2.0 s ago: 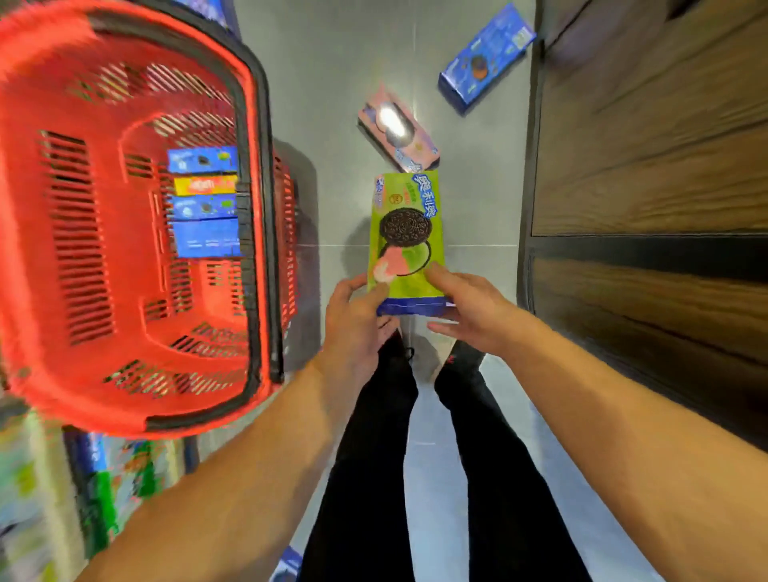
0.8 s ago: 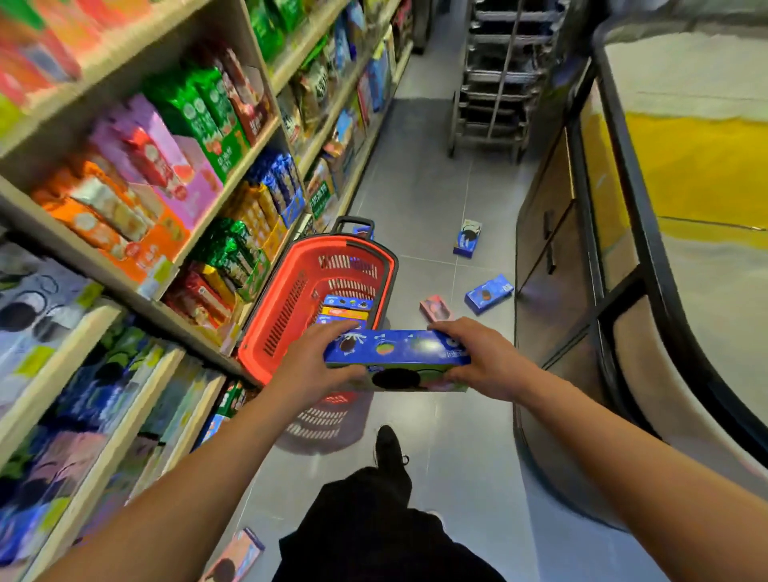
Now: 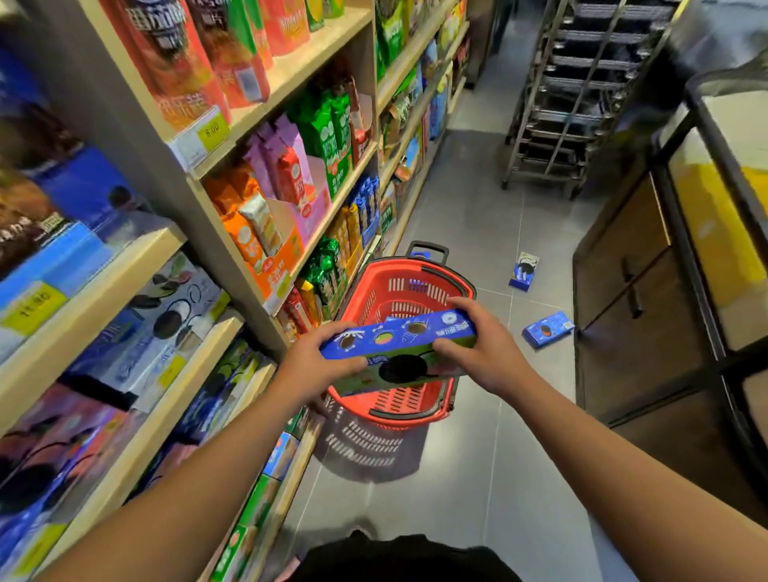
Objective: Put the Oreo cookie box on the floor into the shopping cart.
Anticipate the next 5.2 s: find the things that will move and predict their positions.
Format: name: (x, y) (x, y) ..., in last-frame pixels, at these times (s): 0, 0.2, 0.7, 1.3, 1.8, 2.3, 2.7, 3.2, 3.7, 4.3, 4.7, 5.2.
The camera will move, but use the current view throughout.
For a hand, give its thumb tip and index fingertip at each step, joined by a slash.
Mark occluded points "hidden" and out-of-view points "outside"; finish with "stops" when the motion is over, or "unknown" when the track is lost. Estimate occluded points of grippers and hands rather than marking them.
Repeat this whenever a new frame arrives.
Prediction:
green and blue Oreo box: (398, 350) (389, 342) (394, 329) (396, 359) (393, 383) (396, 378) stops
left hand: (365, 362)/(356, 327) (356, 349)/(348, 316) (371, 320)/(363, 301) (379, 352)/(376, 336) (380, 382)/(380, 365) (379, 369)/(377, 358) (412, 306)/(405, 304) (513, 290)/(505, 274) (571, 276)/(557, 256) (527, 268)/(520, 249) (497, 325)/(504, 309) (494, 346)/(504, 332)
right hand: (434, 341)/(447, 298) (422, 334)/(436, 297) (421, 322)/(429, 302) (409, 360)/(421, 349) (410, 387)/(419, 374) (402, 382)/(420, 371) (434, 325)/(448, 321) (554, 336)/(575, 325) (613, 314)/(623, 298) (558, 283)/(564, 271) (522, 338)/(528, 328) (498, 367)/(513, 350)

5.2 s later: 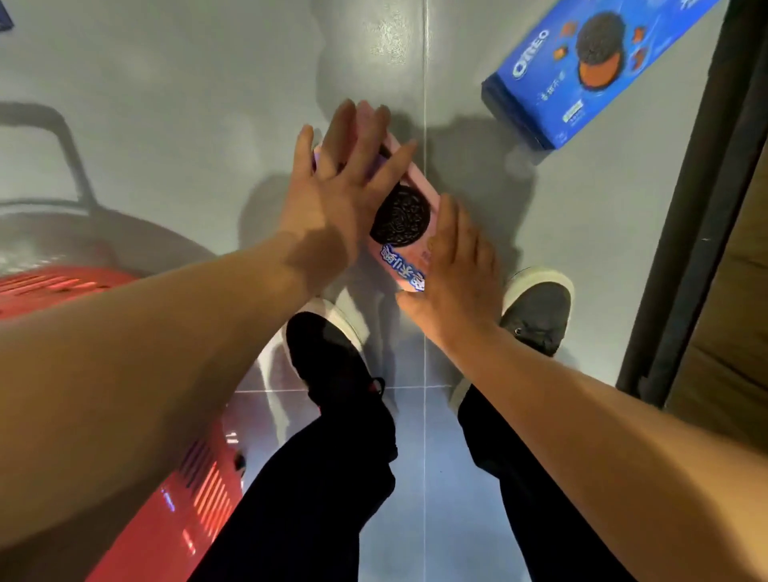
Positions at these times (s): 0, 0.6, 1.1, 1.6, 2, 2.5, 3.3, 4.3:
pink and blue Oreo box: (394, 210) (466, 339) hidden hidden hidden hidden hidden (117, 523)
right hand: (401, 293)/(450, 204) outside unknown

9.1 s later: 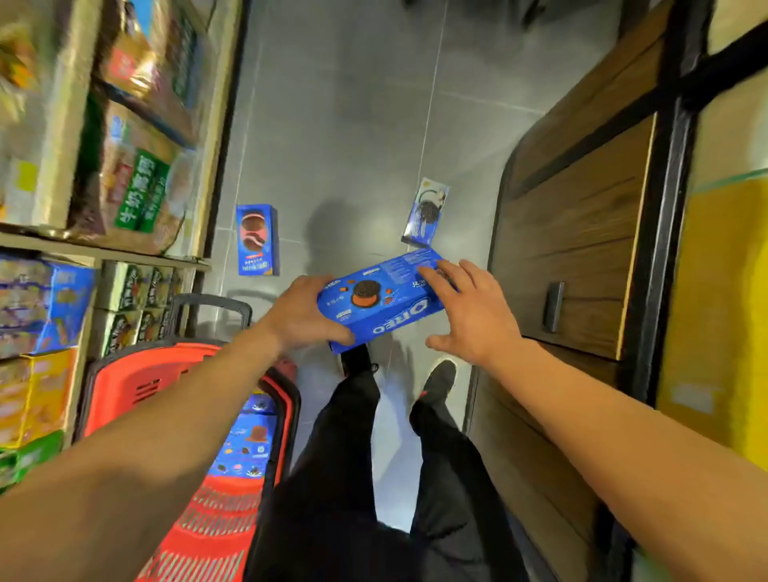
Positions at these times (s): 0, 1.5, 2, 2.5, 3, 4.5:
blue Oreo box with orange-filled cookie picture: (382, 299) outside outside outside (200, 519) (251, 459)
left hand: (354, 338)/(346, 302) outside outside outside (134, 574)/(131, 528) outside
right hand: (423, 341)/(425, 264) outside outside outside (180, 575)/(200, 534) outside

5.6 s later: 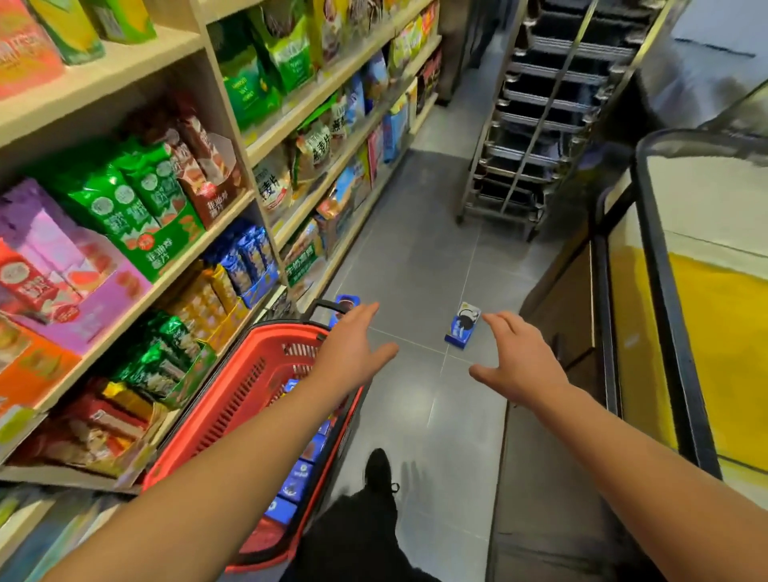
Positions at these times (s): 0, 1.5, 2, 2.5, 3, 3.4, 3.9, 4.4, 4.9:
white and blue Oreo box: (462, 325) (462, 325) (465, 321) (467, 280) (478, 193) (472, 183) (414, 217) (329, 365) (254, 420)
left hand: (395, 345)/(375, 303) (466, 284)/(456, 278) (456, 332)/(452, 332) (458, 282)/(459, 283) (460, 183)/(464, 184) (460, 154)/(444, 153) (430, 228)/(392, 218) (342, 396)/(295, 387) (260, 458)/(216, 444)
right hand: (468, 365)/(484, 313) (486, 293)/(493, 294) (465, 338)/(468, 336) (471, 286)/(473, 290) (498, 203)/(497, 186) (494, 181)/(485, 174) (430, 207)/(414, 203) (356, 348)/(318, 333) (283, 404)/(253, 387)

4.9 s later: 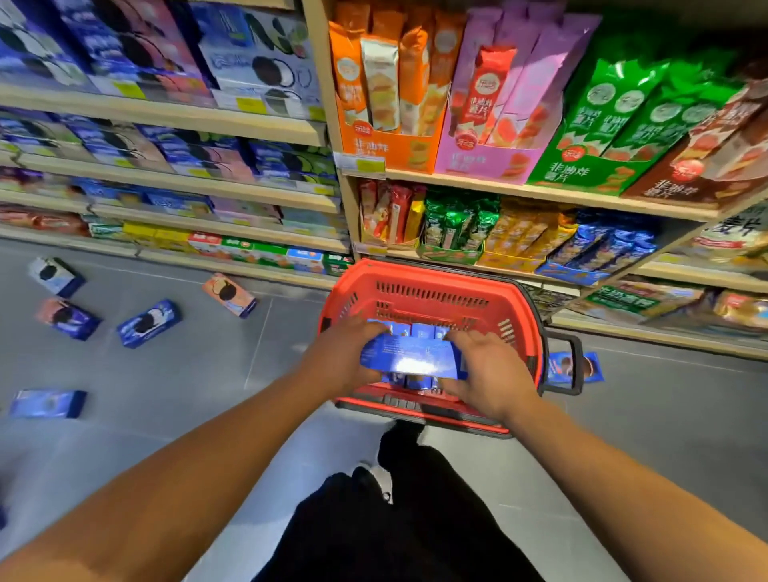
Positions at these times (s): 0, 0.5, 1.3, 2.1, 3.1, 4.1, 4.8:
white and blue Oreo box: (413, 356) (400, 333) (390, 319) hidden (388, 318) (388, 318) hidden
left hand: (381, 374)/(386, 326) (375, 336)/(380, 320) (373, 324)/(372, 306) (424, 343)/(426, 313) outside outside/(726, 349) (598, 398)/(576, 386)
right hand: (436, 379)/(445, 338) (416, 348)/(424, 326) (405, 332)/(413, 312) (487, 392)/(520, 367) outside outside (619, 397)/(619, 382)

